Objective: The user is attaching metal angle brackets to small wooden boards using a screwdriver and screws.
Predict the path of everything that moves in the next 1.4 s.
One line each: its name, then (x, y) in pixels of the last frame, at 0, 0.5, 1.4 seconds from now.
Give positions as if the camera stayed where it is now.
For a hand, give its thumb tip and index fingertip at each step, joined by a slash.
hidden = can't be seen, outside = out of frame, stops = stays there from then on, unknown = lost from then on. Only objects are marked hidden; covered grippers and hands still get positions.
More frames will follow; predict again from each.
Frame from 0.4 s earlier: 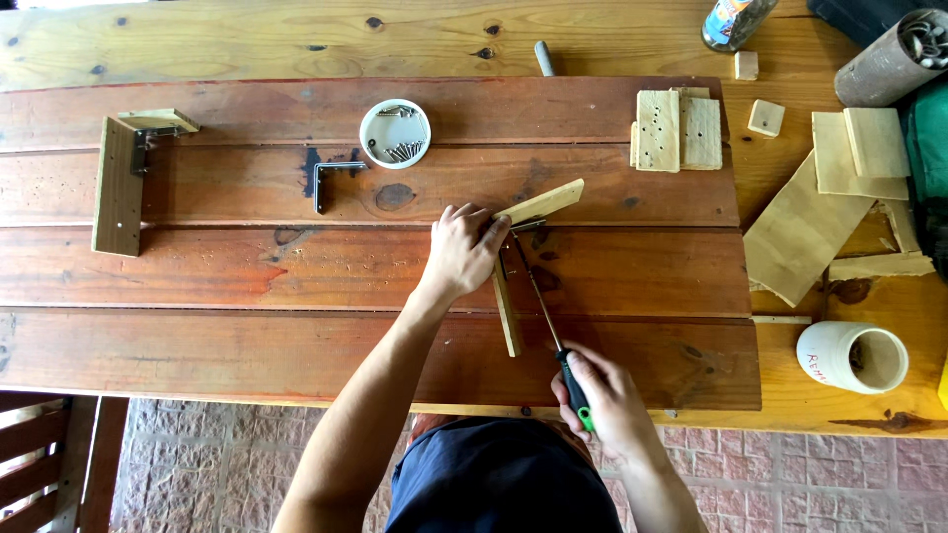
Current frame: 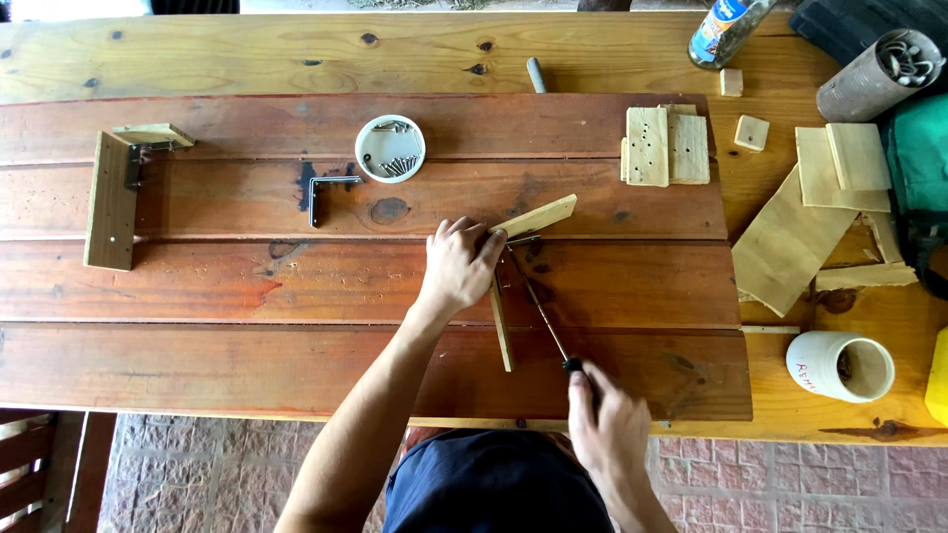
right hand: (572, 374)/(582, 356) (580, 377)/(564, 369) (567, 371)/(572, 352)

